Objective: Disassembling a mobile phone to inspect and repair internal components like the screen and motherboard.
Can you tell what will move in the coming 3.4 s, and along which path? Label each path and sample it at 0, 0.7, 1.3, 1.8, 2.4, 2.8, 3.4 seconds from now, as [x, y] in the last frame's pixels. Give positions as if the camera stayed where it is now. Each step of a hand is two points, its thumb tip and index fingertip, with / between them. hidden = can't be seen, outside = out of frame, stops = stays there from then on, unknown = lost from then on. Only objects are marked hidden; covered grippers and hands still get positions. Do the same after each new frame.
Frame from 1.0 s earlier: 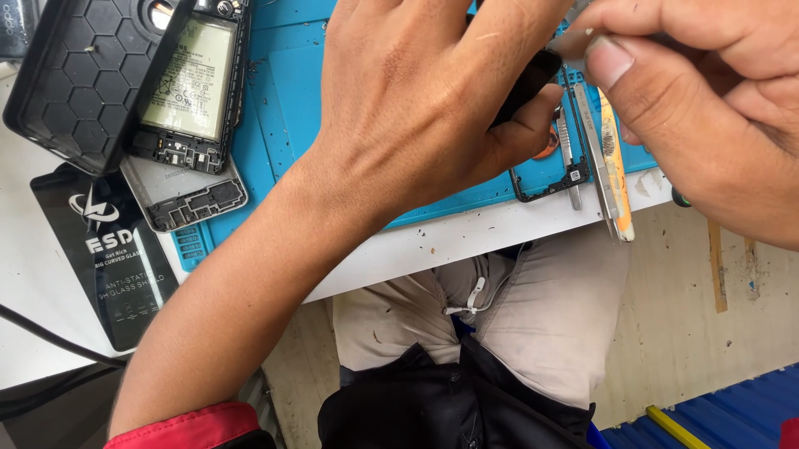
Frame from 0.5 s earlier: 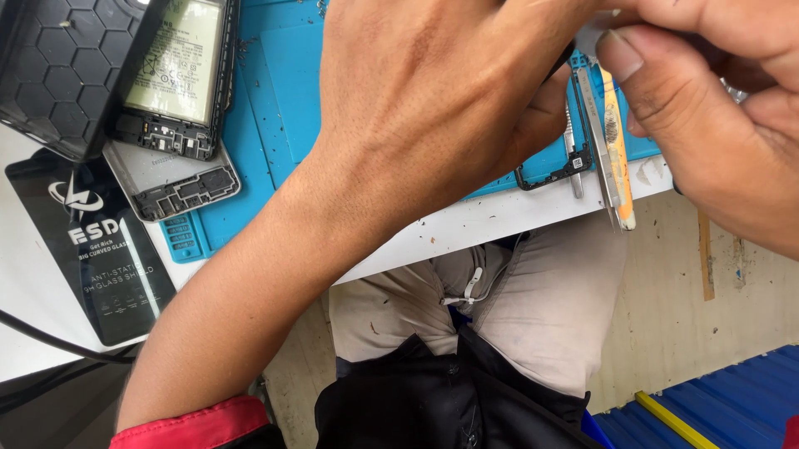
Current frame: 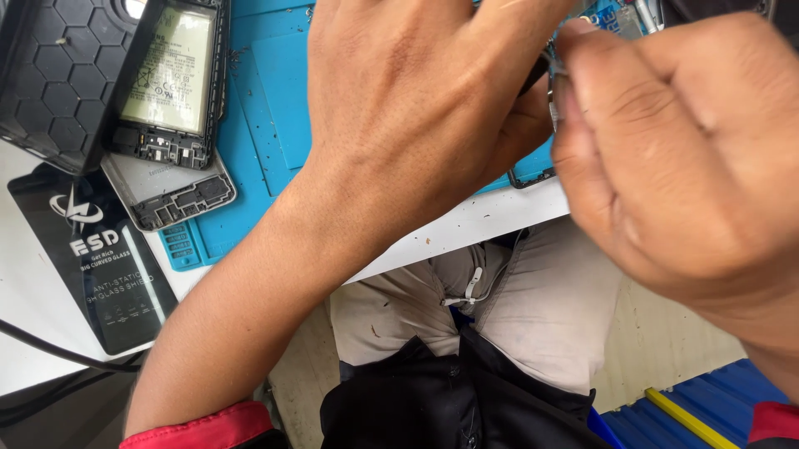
black phone screen assembly: [533, 75] [533, 99] [545, 118] [552, 118] [520, 121] [533, 125] [530, 127]
thin metal pry blade: hidden [562, 38] [576, 107] [564, 114] [566, 109] hidden hidden
left hand: [507, 38]/[526, 15] [558, 32]/[510, 52] [596, 67]/[528, 55] [623, 74]/[532, 58] [514, 161]/[558, 18] [601, 107]/[559, 44] [582, 101]/[554, 49]

